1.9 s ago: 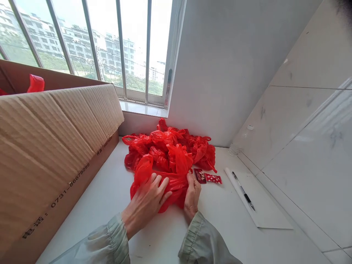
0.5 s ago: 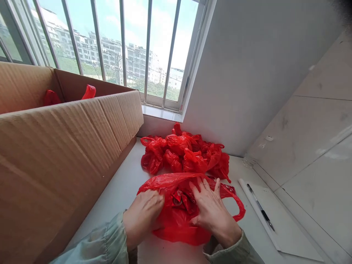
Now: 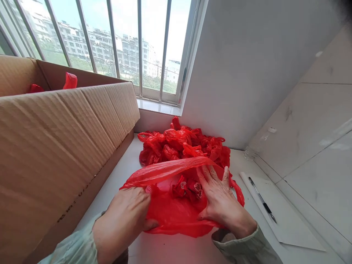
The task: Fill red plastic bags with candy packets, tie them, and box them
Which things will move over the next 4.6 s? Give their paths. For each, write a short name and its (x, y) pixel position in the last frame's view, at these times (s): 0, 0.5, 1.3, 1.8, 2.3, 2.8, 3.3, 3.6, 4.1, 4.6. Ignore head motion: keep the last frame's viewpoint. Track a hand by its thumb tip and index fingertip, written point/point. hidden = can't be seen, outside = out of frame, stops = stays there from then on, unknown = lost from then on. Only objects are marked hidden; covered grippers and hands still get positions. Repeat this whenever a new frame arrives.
red plastic bag: (173, 198) (175, 199) (176, 200) (176, 204) (180, 197) (182, 204) (178, 210) stops
red and white patterned candy packet: hidden hidden hidden hidden hidden (188, 193) (190, 189) (191, 192) (184, 199) (190, 186)
left hand: (150, 216)/(140, 218) (164, 208)/(169, 216) (166, 184)/(172, 190) (163, 199)/(173, 192) (162, 196)/(176, 184) (165, 204)/(173, 191) unknown
right hand: (195, 214)/(196, 166) (190, 213)/(186, 180) (197, 194)/(194, 193) (188, 208)/(190, 192) (186, 204)/(183, 194) (197, 194)/(195, 196) (195, 186)/(194, 192) (196, 187)/(190, 190) (190, 203)/(190, 196) (192, 191)/(194, 186)

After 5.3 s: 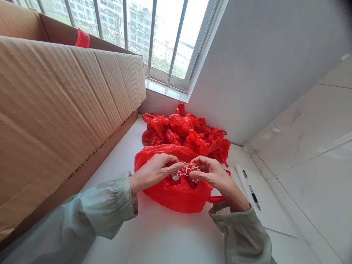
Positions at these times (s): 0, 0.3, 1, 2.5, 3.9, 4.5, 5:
red and white patterned candy packet: (188, 170) (188, 169) (186, 167) (184, 160) (186, 164) (188, 168) (184, 171)
left hand: (185, 163)/(178, 177) (183, 163)/(177, 173) (182, 165)/(182, 165) (190, 169)/(185, 164) (191, 170)/(184, 172) (190, 165)/(184, 171) (187, 166)/(182, 173)
right hand: (189, 174)/(190, 168) (194, 166)/(192, 169) (190, 169)/(187, 168) (191, 160)/(189, 159) (188, 162)/(187, 164) (189, 160)/(189, 166) (187, 162)/(186, 167)

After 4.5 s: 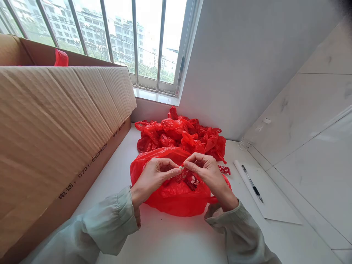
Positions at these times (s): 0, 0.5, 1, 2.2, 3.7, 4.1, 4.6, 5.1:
red and white patterned candy packet: (182, 172) (178, 175) (178, 185) (168, 188) stops
red candy packet with round white emblem: hidden hidden (169, 176) (181, 175) (180, 175) (188, 170) (185, 178) (184, 179)
left hand: (185, 169)/(181, 175) (183, 170)/(179, 177) (166, 183)/(171, 173) (184, 176)/(182, 176) (180, 160)/(177, 165) (167, 181)/(176, 176) (159, 181)/(169, 172) (167, 170)/(166, 173)
right hand: (184, 163)/(185, 169) (182, 165)/(183, 171) (179, 175)/(179, 180) (181, 168)/(185, 172) (179, 169)/(191, 177) (186, 167)/(197, 176) (184, 174)/(192, 182) (184, 173)/(191, 182)

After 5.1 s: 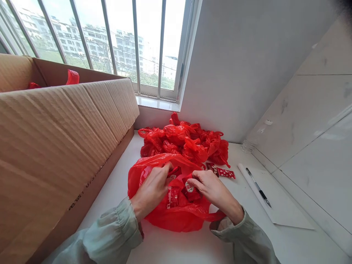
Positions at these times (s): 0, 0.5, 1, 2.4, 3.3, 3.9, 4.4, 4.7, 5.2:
small red candy packet with white logo: (173, 175) (177, 175) (181, 174) (179, 191) hidden hidden (176, 199) stops
dark red candy packet with white label: (191, 194) (191, 194) (191, 194) hidden (188, 186) (189, 177) (185, 174) (187, 173) (189, 179)
left hand: (172, 176)/(171, 179) (172, 177)/(174, 181) (184, 179)/(184, 178) (169, 199)/(178, 183) (185, 195)/(179, 188) (188, 180)/(188, 180) (187, 167)/(184, 170) (190, 170)/(185, 172) (193, 175)/(188, 182)
right hand: (189, 179)/(196, 188) (193, 176)/(187, 177) (190, 177)/(194, 183) (187, 196)/(184, 197) (191, 187)/(193, 184) (192, 176)/(194, 177) (200, 176)/(197, 180) (192, 172)/(191, 168) (193, 176)/(192, 177)

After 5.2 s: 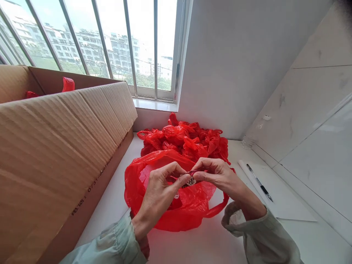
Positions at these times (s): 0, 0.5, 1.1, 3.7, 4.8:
red plastic bag: (169, 191) (169, 191) (169, 191) (195, 194) (190, 192)
dark red candy packet with white label: (188, 179) (195, 185) (187, 175) (205, 190) hidden
left hand: (192, 174)/(188, 182) (198, 185)/(191, 185) (192, 172)/(185, 173) (144, 171)/(150, 182) (144, 184)/(149, 181)
right hand: (193, 175)/(192, 177) (192, 178)/(194, 179) (188, 179)/(190, 173) (264, 146)/(258, 143) (254, 172)/(239, 164)

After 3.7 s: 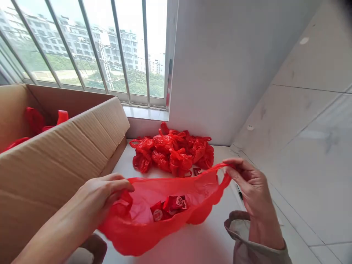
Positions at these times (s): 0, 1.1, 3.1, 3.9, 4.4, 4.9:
red plastic bag: (162, 211) (166, 205) (157, 197) (159, 191) (160, 193) (162, 198)
left hand: (128, 189)/(134, 197) (132, 195)/(137, 191) (166, 168)/(159, 185) (169, 185)/(163, 189) (153, 189)/(159, 197) (149, 188)/(165, 192)
right hand: (226, 168)/(223, 164) (213, 191)/(205, 183) (180, 163)/(181, 170) (172, 190)/(174, 203) (163, 176)/(158, 163) (165, 174)/(158, 167)

